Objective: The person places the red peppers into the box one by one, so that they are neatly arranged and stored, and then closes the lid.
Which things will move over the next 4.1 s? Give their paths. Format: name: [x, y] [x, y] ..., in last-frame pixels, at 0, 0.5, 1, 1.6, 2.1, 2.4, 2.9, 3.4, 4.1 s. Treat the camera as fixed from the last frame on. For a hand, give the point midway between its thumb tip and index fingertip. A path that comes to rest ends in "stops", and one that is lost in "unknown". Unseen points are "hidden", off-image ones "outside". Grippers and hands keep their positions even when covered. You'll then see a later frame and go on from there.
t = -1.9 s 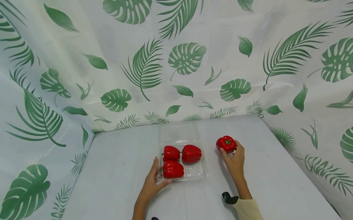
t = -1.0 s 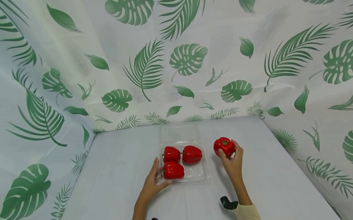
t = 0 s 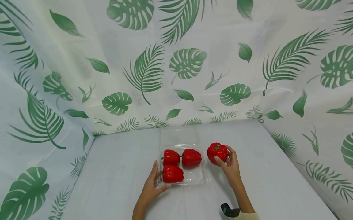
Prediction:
red bell pepper: [217, 153] [203, 161] [196, 168] [194, 170] stops
right hand: [226, 151] [209, 160] [201, 166] [197, 169] stops

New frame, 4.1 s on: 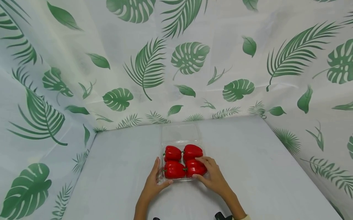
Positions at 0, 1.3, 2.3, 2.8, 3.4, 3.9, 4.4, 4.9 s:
clear plastic box with hinged lid: [183, 153] [183, 153] [183, 153] [183, 154] [183, 149] [183, 153] [184, 159] [184, 161]
left hand: [171, 168] [171, 168] [171, 168] [171, 168] [171, 168] [171, 168] [172, 169] [163, 164]
right hand: [200, 167] [212, 151] [208, 133] [207, 132] [209, 130] [212, 134] [214, 142] [213, 148]

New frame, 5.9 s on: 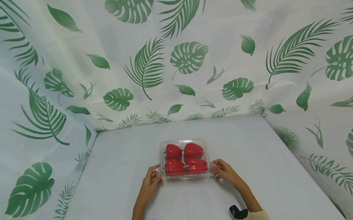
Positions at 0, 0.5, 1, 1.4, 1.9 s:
right hand: [217, 165] [216, 175] [216, 173] [212, 157] [209, 159]

